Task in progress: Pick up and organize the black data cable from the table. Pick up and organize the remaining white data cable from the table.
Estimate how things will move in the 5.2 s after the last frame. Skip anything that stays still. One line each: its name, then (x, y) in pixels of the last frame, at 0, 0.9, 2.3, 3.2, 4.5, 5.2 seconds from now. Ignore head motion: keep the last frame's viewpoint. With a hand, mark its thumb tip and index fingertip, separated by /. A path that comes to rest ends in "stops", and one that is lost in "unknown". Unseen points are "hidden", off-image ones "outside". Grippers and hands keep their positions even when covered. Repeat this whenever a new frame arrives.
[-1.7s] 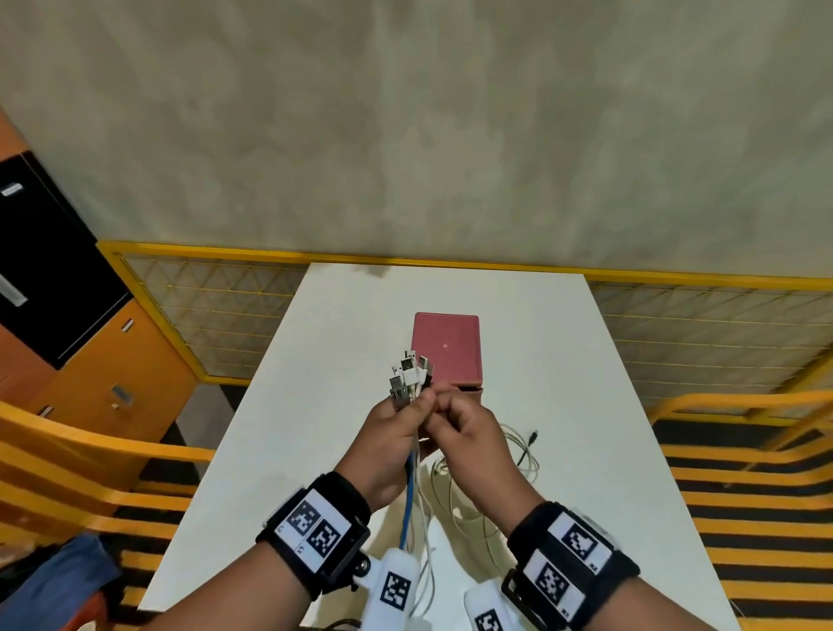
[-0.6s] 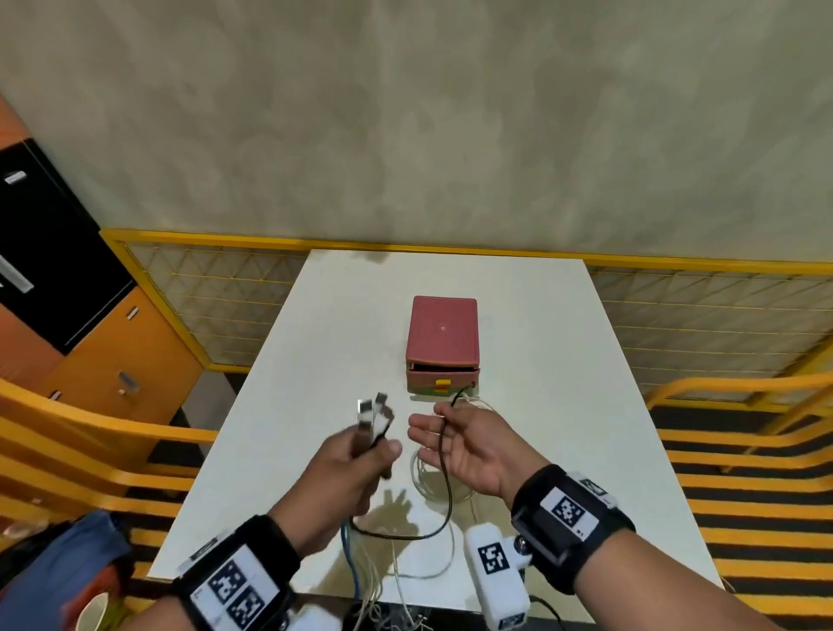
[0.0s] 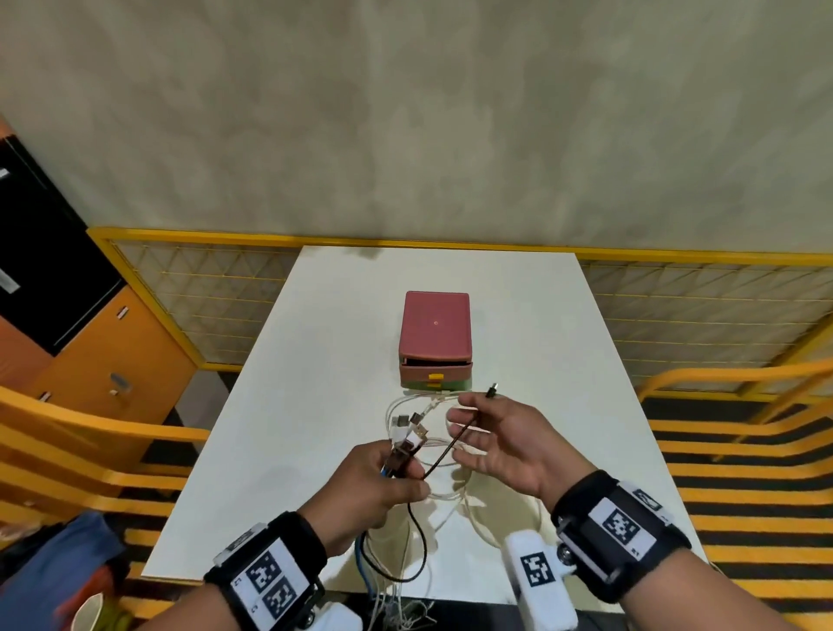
bundle of data cables: (394, 466) (359, 432) (387, 410) (368, 405) (384, 404) (409, 401)
black data cable: (419, 523) (378, 555) (382, 517) (375, 527) (388, 514) (429, 504)
white data cable: (449, 462) (449, 462) (448, 420) (438, 445) (442, 428) (433, 413)
left hand: (426, 490)/(414, 476) (379, 407)/(399, 418) (411, 394)/(428, 404) (389, 398)/(388, 386) (411, 392)/(413, 398) (416, 366)/(457, 393)
right hand: (469, 399)/(458, 401) (502, 576)/(509, 589) (494, 377)/(489, 384) (504, 400)/(494, 389) (478, 400)/(476, 412) (432, 425)/(423, 429)

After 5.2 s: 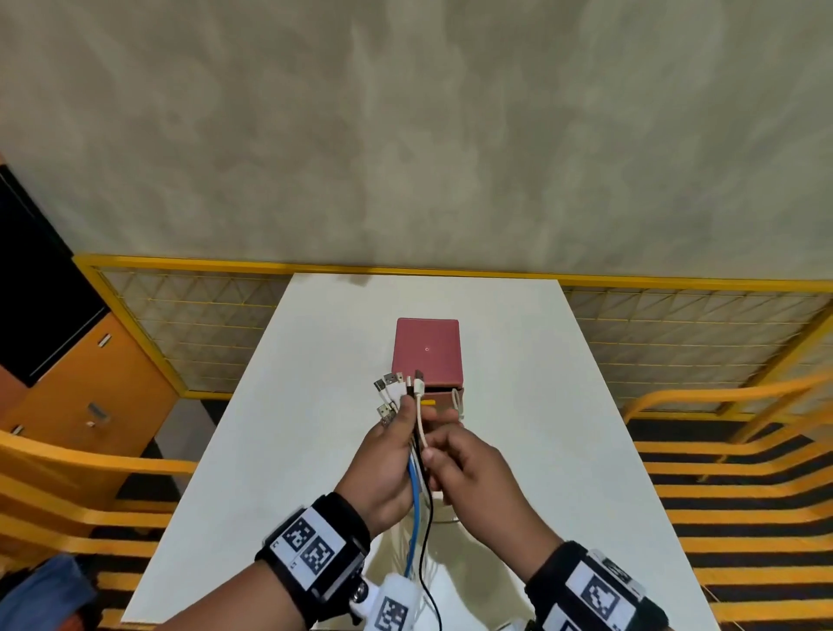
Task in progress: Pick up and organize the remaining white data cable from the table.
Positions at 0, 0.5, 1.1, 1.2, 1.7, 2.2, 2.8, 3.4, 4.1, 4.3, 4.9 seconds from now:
bundle of data cables: (405, 429) (395, 423) (395, 467) (381, 486) (353, 461) (407, 483) (388, 460) (408, 504) (349, 477) (350, 461) (353, 434)
black data cable: (427, 533) (420, 537) (407, 576) hidden hidden hidden hidden hidden hidden hidden hidden
white data cable: (436, 442) (443, 451) (449, 478) (448, 466) (442, 462) (463, 461) (485, 504) (493, 463) (500, 625) outside hidden
white data cable: hidden hidden hidden hidden hidden hidden hidden (504, 491) (504, 491) (504, 491) (447, 429)
left hand: (412, 395)/(452, 421) (408, 391)/(428, 404) (414, 441)/(410, 474) (406, 468)/(380, 495) (393, 460)/(368, 469) (445, 513)/(432, 498) (422, 458)/(409, 467) (433, 540)/(424, 524) (372, 481)/(373, 478) (371, 439)/(386, 449) (389, 439)/(357, 443)
right hand: (427, 453)/(419, 457) (439, 464)/(446, 461) (448, 424)/(448, 434) (457, 413)/(455, 419) (470, 417)/(460, 426) (466, 410)/(461, 412) (453, 424)/(440, 430) (496, 406)/(486, 410) (541, 618)/(524, 621) outside (415, 458)/(428, 452)

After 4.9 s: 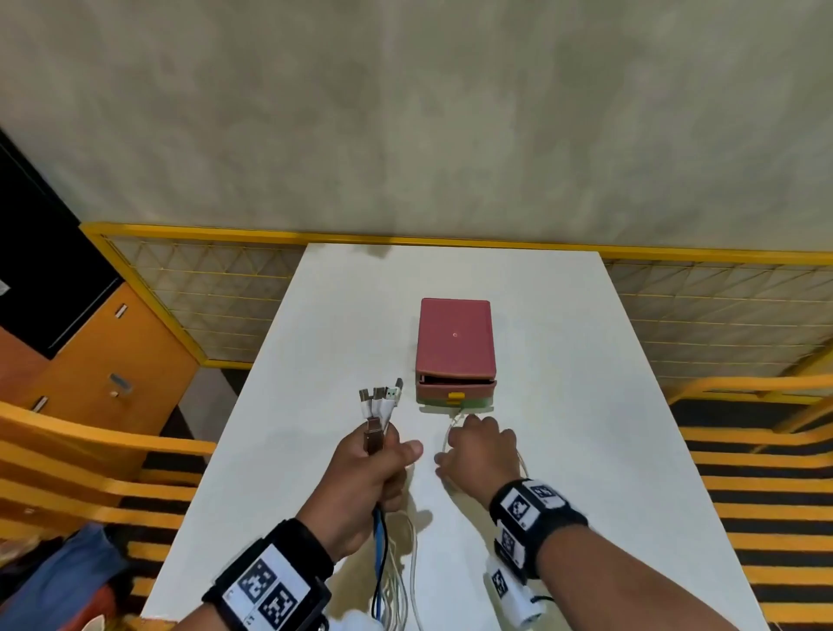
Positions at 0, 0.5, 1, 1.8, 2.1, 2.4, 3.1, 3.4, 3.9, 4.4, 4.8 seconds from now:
bundle of data cables: (376, 445) (379, 425) (430, 437) (438, 446) (421, 477) (382, 582) (456, 487) (395, 573) (434, 448) (427, 564) (394, 480)
white data cable: (488, 449) (466, 447) (486, 491) (548, 551) (522, 552) (555, 534) (561, 534) (547, 534) (493, 490) (520, 522) outside
left hand: (417, 451)/(381, 457) (402, 410)/(413, 408) (440, 404)/(469, 400) (448, 413)/(468, 424) (444, 449)/(454, 466) (414, 591)/(389, 608) (494, 507)/(483, 500) (411, 604)/(396, 603) (475, 463)/(457, 451) (445, 599)/(424, 593) (432, 468)/(412, 483)
right hand: (442, 457)/(456, 449) (453, 454)/(465, 465) (462, 467)/(467, 484) (480, 472)/(462, 511) (492, 444)/(486, 450) (531, 403)/(520, 411) (499, 431)/(463, 447) (543, 397)/(530, 401) (471, 428)/(450, 426) (500, 400)/(489, 399) (501, 504)/(502, 514)

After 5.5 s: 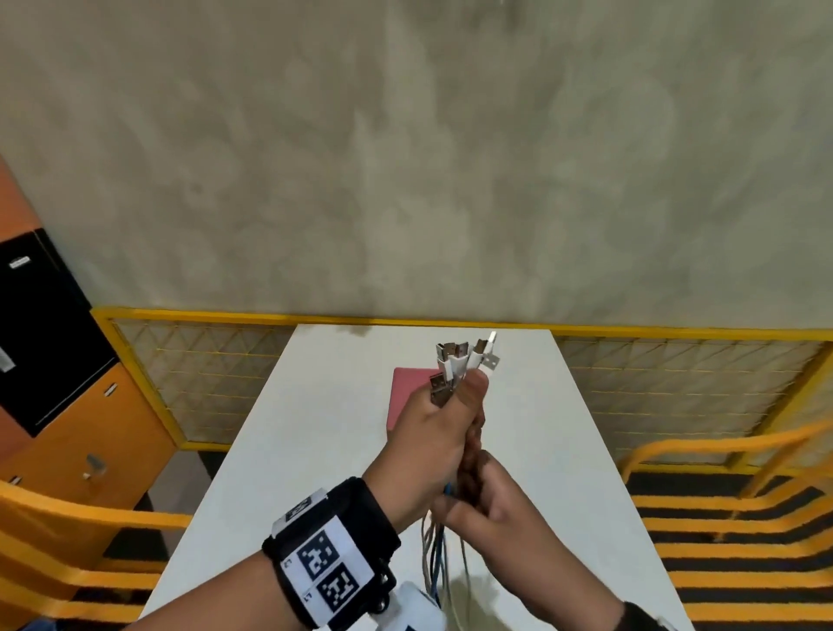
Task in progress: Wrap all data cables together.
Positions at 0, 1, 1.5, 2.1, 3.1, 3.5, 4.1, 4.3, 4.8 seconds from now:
bundle of data cables: (453, 416) (422, 361) (459, 392) (414, 331) (424, 441) (418, 419) (407, 371) (405, 373) (411, 433)
left hand: (485, 363)/(471, 425) (454, 261)/(464, 329) (484, 404)/(502, 399) (418, 274)/(481, 284) (456, 464)/(462, 492) (448, 433)/(455, 449) (419, 321)/(452, 326) (415, 322)/(434, 327) (430, 402)/(417, 424)
right hand: (430, 505)/(427, 472) (432, 482)/(436, 484) (489, 391)/(482, 400) (430, 387)/(440, 277) (448, 461)/(447, 471) (448, 417)/(410, 418) (403, 434)/(423, 348) (410, 452)/(444, 401) (432, 468)/(435, 464)

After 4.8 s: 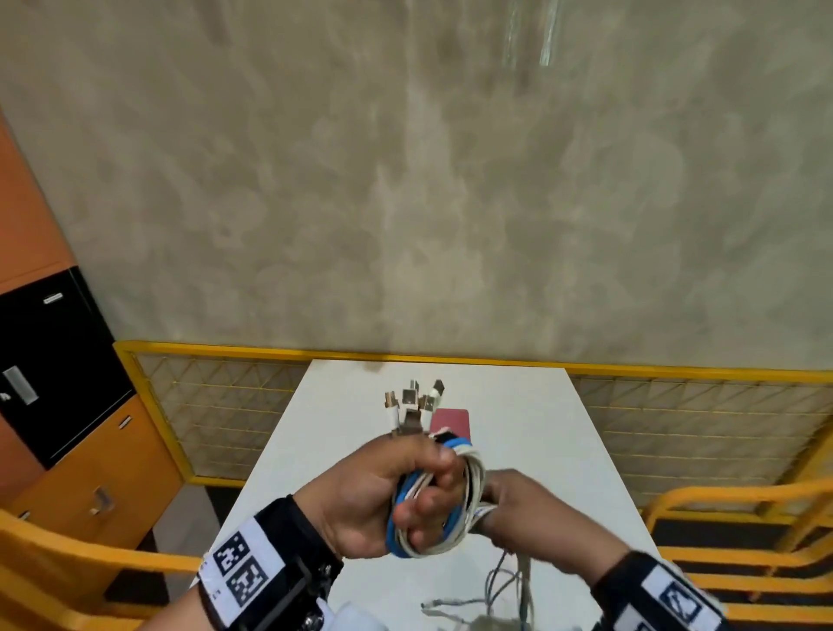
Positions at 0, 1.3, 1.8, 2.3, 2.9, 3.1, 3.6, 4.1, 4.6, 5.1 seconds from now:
bundle of data cables: (436, 488) (401, 416) (440, 484) (433, 523) (456, 535) (458, 534) (470, 526) (475, 516) (465, 511) (433, 467)
left hand: (459, 461)/(447, 483) (424, 395)/(424, 394) (456, 484)/(451, 487) (447, 524)/(459, 524) (459, 529)/(487, 481) (453, 528)/(475, 457) (477, 514)/(469, 502) (479, 515)/(461, 445) (477, 492)/(489, 467) (427, 444)/(434, 435)
right hand: (455, 523)/(457, 518) (490, 467)/(480, 477) (470, 467)/(433, 474) (460, 454)/(483, 419) (442, 523)/(439, 473) (445, 517)/(441, 484) (461, 506)/(462, 492) (462, 512)/(473, 495) (458, 474)/(458, 442) (499, 413)/(503, 380)

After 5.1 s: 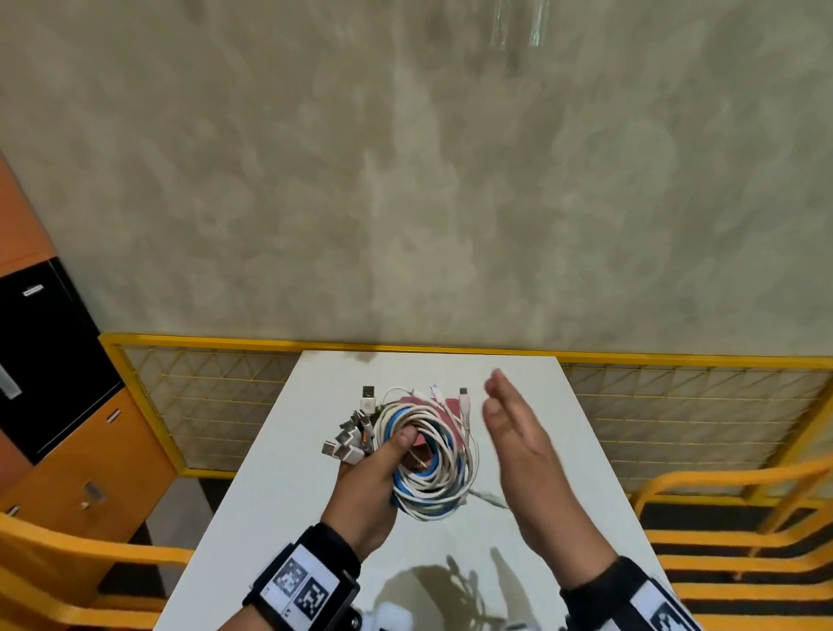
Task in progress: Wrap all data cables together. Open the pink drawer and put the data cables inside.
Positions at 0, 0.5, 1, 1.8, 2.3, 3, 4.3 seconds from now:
bundle of data cables: (419, 455) (444, 471) (442, 531) (424, 530) (327, 506) (298, 524) (302, 598)
pink drawer with yellow handle: hidden hidden hidden hidden (424, 476) (426, 479) (426, 513)
left hand: (413, 433)/(421, 423) (440, 448)/(439, 431) (458, 500)/(475, 471) (438, 508)/(446, 501) (323, 492)/(351, 474) (301, 481)/(326, 468) (319, 533)/(332, 512)
right hand: (485, 400)/(489, 367) (495, 436)/(445, 452) (444, 478)/(434, 467) (438, 442)/(446, 414) (429, 480)/(417, 493) (429, 491)/(413, 505) (425, 549)/(410, 551)

